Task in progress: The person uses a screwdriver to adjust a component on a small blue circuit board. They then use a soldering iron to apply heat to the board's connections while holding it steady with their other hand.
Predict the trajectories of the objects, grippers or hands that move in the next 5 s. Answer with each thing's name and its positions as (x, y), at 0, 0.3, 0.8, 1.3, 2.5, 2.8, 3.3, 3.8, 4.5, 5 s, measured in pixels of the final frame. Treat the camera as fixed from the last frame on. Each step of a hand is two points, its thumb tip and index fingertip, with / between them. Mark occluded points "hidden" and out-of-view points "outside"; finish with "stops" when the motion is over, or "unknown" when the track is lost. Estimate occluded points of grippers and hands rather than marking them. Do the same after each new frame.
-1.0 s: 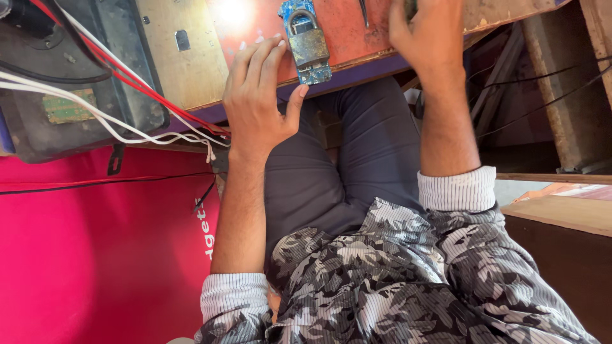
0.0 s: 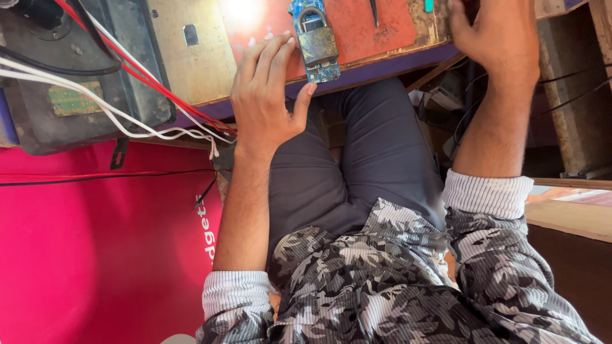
right hand: (462, 8)/outside (459, 29)/(453, 27) (456, 24)/(449, 18) (455, 26)/(451, 20) (337, 87)/(333, 76) (335, 87)/(333, 75) (334, 89)/(333, 76) (332, 90)/(334, 77) stops

